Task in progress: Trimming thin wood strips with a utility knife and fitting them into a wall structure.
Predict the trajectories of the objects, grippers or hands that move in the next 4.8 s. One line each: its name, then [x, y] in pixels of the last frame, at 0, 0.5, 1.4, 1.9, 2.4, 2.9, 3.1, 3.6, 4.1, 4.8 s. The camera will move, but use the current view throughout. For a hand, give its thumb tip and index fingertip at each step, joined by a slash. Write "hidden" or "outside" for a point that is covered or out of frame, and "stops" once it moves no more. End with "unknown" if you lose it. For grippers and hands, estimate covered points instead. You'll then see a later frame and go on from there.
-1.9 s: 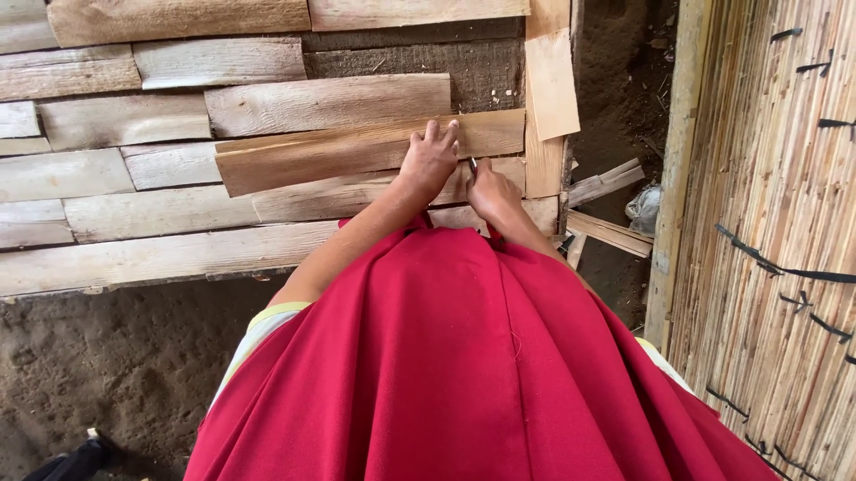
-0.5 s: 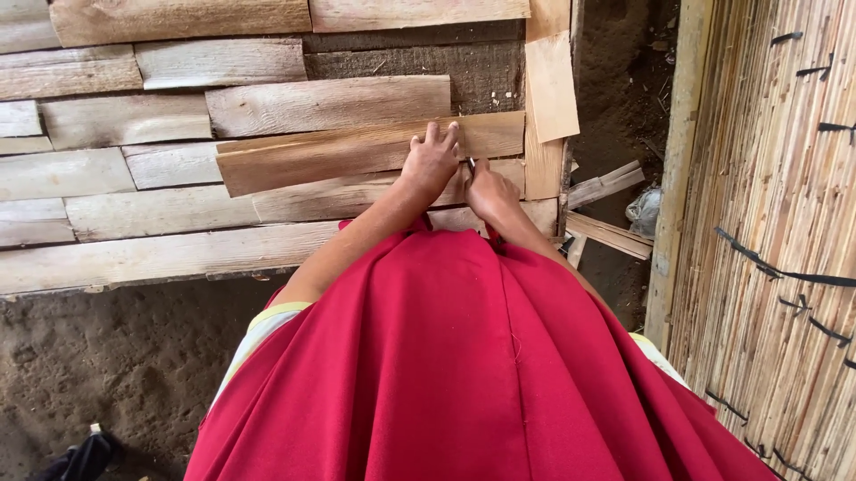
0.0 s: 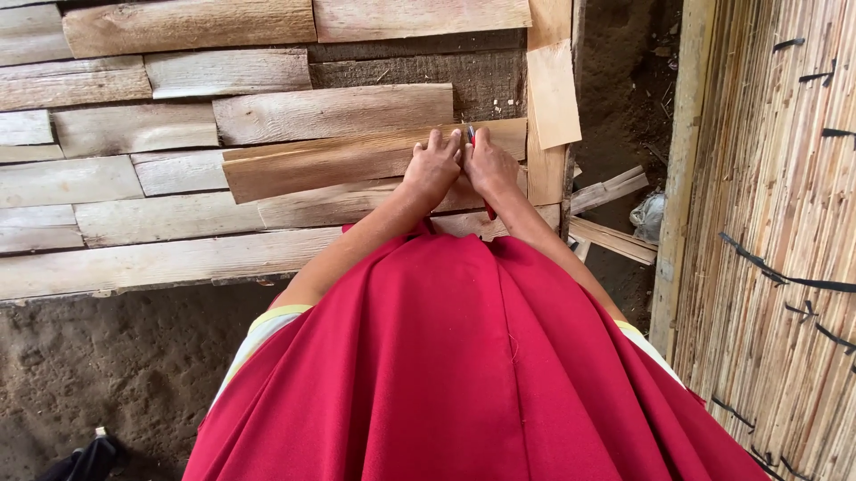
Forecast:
long tan wood strip: [356, 159] [354, 159] [355, 156] [361, 143] [359, 178] [371, 198] [363, 216] [325, 238] [409, 98] [318, 143]
red utility knife: [479, 174] [487, 184] [501, 215] [503, 213] [515, 256] stops
left hand: [446, 164]/[457, 151] [448, 162]/[456, 148] [441, 162]/[455, 150] [451, 135]/[460, 123] [463, 140]/[456, 119] [469, 157]/[459, 146] [466, 157]/[452, 151] [439, 157]/[440, 119] [461, 166]/[459, 134] [441, 131]/[415, 111]
right hand: [468, 145]/[478, 144] [463, 143]/[473, 139] [473, 205]/[473, 197] [462, 206]/[469, 184] [512, 139]/[573, 97] [494, 162]/[551, 126] [500, 155]/[551, 131] [475, 179]/[488, 169] [543, 151]/[558, 145] [540, 129]/[529, 120]

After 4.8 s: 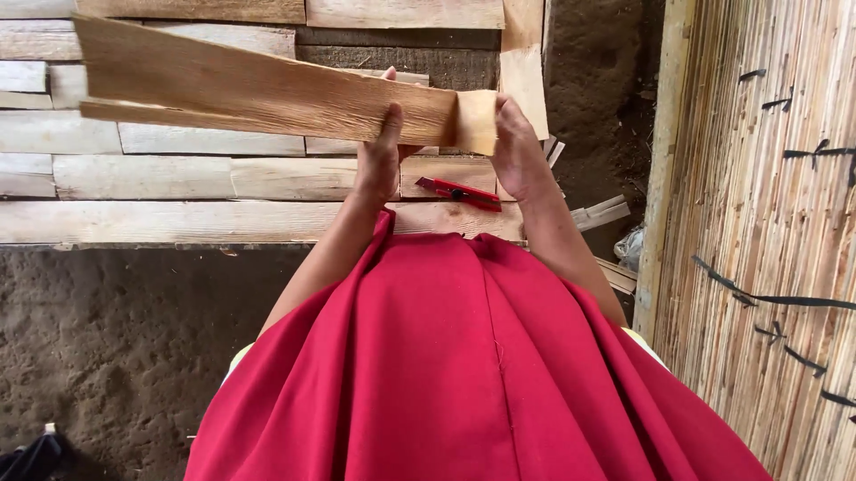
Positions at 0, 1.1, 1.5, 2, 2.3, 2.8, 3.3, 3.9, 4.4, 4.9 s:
long tan wood strip: [281, 96] [269, 95] [289, 87] [316, 94] [357, 120] [378, 176] [343, 89] [340, 94] [356, 103] [353, 103]
red utility knife: [461, 194] [441, 186] [465, 154] [471, 104] [480, 84] [468, 71] [474, 68] [468, 69] [468, 95] [478, 75]
left hand: [398, 94]/[379, 80] [390, 101]/[371, 92] [401, 98]/[385, 92] [418, 102]/[401, 101] [428, 146]/[422, 127] [430, 132]/[446, 111] [441, 106]/[430, 101] [437, 112]/[441, 117] [454, 129]/[446, 124] [450, 133]/[445, 135]
right hand: [498, 109]/[489, 102] [449, 207]/[450, 179] [463, 171]/[457, 156] [467, 85]/[476, 91] [459, 101]/[476, 85] [460, 109]/[472, 86] [462, 107]/[476, 102] [459, 110]/[469, 106] [468, 136]/[475, 132] [467, 115]/[477, 115]

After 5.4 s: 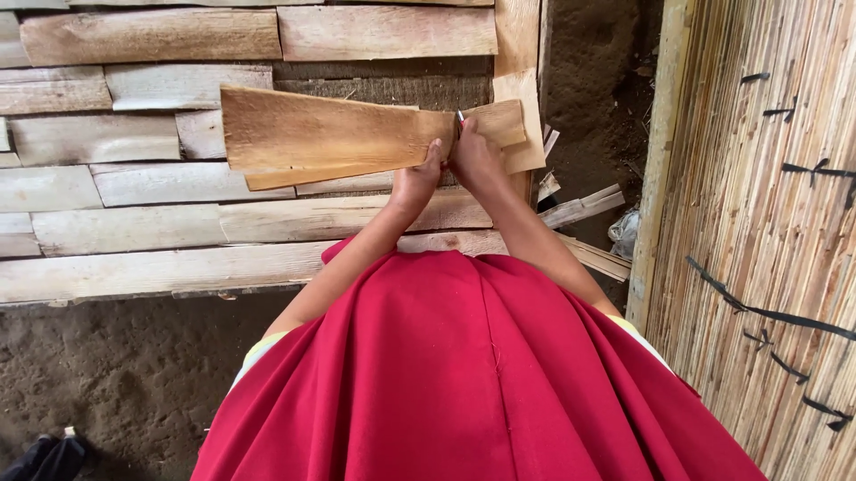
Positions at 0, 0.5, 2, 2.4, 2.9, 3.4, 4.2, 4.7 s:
long tan wood strip: [338, 136] [332, 128] [361, 134] [306, 139] [321, 138] [315, 139] [304, 145] [302, 143]
red utility knife: [461, 126] [467, 126] [471, 185] [497, 155] [526, 135] [533, 148] [463, 128] [447, 123]
left hand: [438, 148]/[429, 142] [439, 149]/[428, 141] [443, 142]/[445, 147] [411, 145]/[416, 146] [406, 139]/[414, 144] [407, 143]/[413, 136] [401, 135]/[411, 148] [406, 139]/[408, 139]
right hand: [450, 149]/[464, 137] [452, 147]/[465, 134] [459, 180]/[467, 171] [485, 155]/[493, 143] [504, 125]/[510, 122] [508, 131]/[514, 120] [460, 141]/[462, 137] [440, 136]/[449, 136]

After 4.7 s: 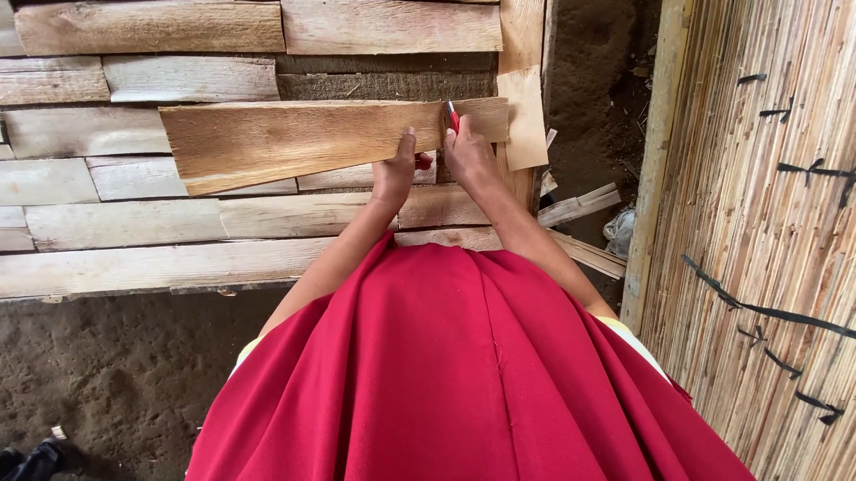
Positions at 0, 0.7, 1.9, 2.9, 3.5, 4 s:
long tan wood strip: [308, 140] [340, 135] [346, 131] [337, 119] [270, 161] [290, 174]
red utility knife: [455, 122] [450, 122] [457, 122] [463, 154] [482, 112] [496, 166]
short tan wood piece: hidden hidden hidden hidden [467, 126] [474, 170]
left hand: [412, 136]/[413, 137] [443, 139]/[425, 128] [437, 138]/[424, 130] [435, 133]/[430, 141] [389, 128]/[394, 142] [394, 135]/[394, 128]
right hand: [447, 134]/[455, 135] [442, 143]/[453, 137] [445, 138]/[455, 136] [453, 146]/[453, 146] [487, 133]/[493, 106] [490, 191]/[504, 164]

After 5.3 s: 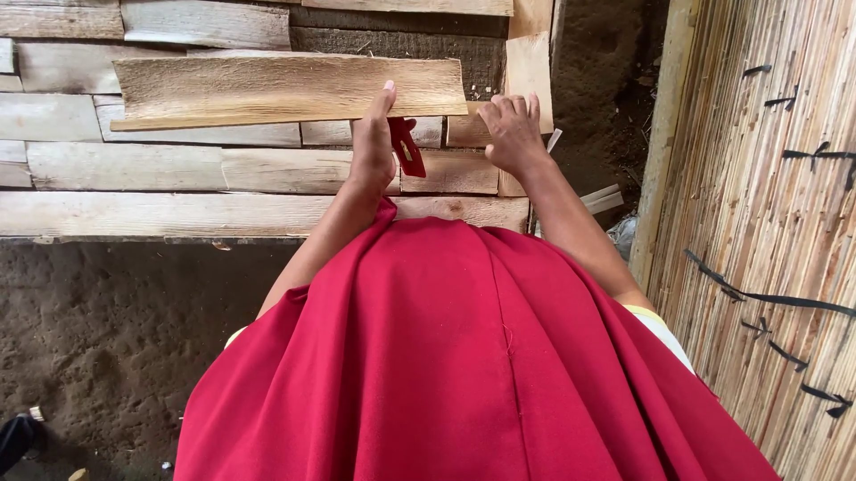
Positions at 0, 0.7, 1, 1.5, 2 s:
long tan wood strip: [292, 91] [290, 91] [288, 93] [287, 94] [271, 94]
red utility knife: [407, 147] [405, 148] [403, 149] [400, 147] [389, 140]
left hand: [391, 87]/[393, 81] [388, 87]/[395, 84] [387, 89]/[393, 87] [388, 88]/[388, 94] [368, 79]/[374, 87]
right hand: [491, 146]/[482, 106] [491, 150]/[475, 113] [511, 123]/[501, 101] [466, 148]/[469, 108] [468, 146]/[463, 115]

